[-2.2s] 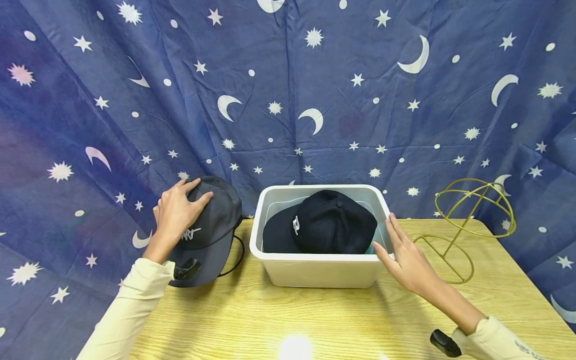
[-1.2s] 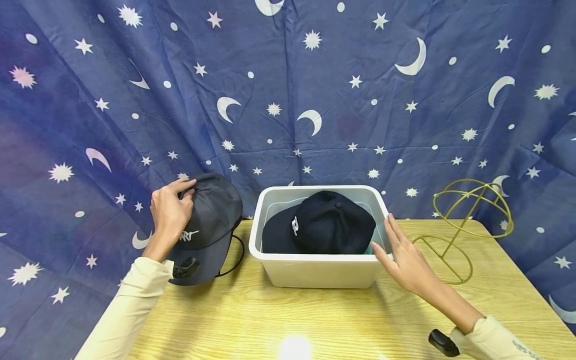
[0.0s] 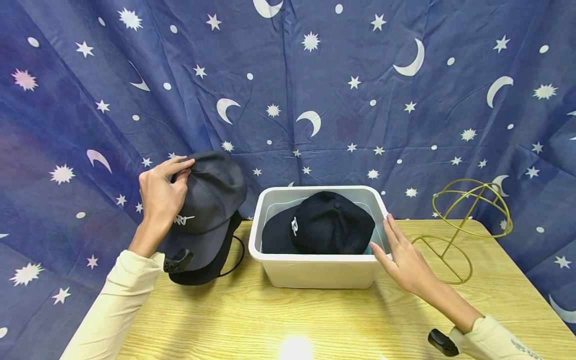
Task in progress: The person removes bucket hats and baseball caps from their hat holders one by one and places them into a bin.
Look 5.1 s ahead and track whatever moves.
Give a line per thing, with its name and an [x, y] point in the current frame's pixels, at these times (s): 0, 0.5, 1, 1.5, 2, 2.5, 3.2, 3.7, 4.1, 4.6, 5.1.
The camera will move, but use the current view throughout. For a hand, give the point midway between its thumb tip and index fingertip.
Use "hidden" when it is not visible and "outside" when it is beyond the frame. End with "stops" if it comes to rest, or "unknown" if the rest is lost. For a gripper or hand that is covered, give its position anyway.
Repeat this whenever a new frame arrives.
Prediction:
dark grey baseball cap with white logo: [209, 204] [218, 195] [228, 184] [246, 181] [265, 183] [287, 185] [314, 197] [321, 204] [323, 211] [327, 220] [327, 222]
left hand: [189, 163] [199, 150] [210, 140] [227, 136] [247, 139] [273, 143] [306, 158] [316, 165] [317, 174] [327, 189] [328, 191]

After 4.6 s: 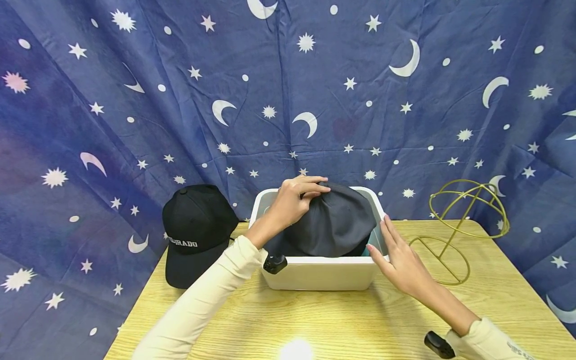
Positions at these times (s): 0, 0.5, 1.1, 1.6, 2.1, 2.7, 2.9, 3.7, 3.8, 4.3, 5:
left hand: [323, 190] [325, 193] [316, 192] [299, 188] [282, 184] [257, 178] [247, 180] [214, 185] [209, 186] [200, 194] [189, 195]

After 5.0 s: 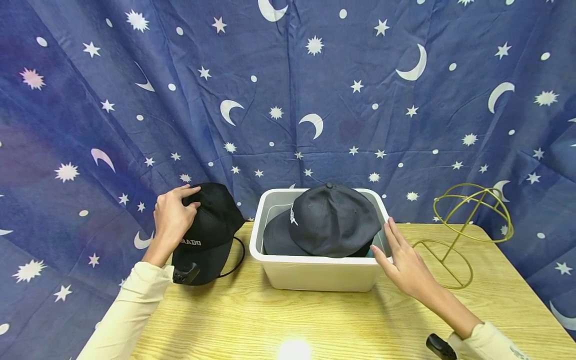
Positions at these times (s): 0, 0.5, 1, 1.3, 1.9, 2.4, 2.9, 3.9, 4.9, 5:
black baseball cap with Colorado lettering: [206, 230] [205, 228] [201, 227] [201, 225] [193, 227] [184, 222] [174, 219] hidden [284, 193] [285, 193]
left hand: [196, 193] [191, 191] [188, 187] [187, 188] [174, 193] [159, 189] [150, 180] [193, 156] [256, 146] [261, 146]

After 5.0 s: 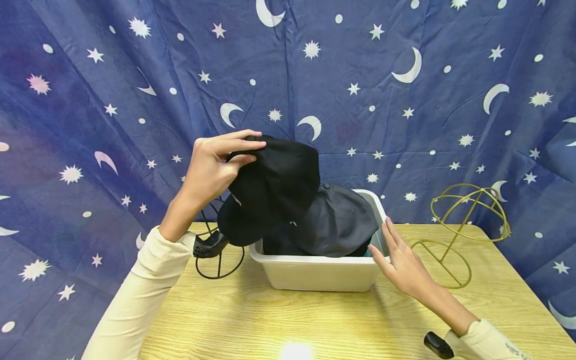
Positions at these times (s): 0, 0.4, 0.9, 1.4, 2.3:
black baseball cap with Colorado lettering: [269, 187] [284, 188] [308, 196] [321, 206] [324, 221]
left hand: [259, 148] [276, 150] [301, 157] [317, 170] [324, 195]

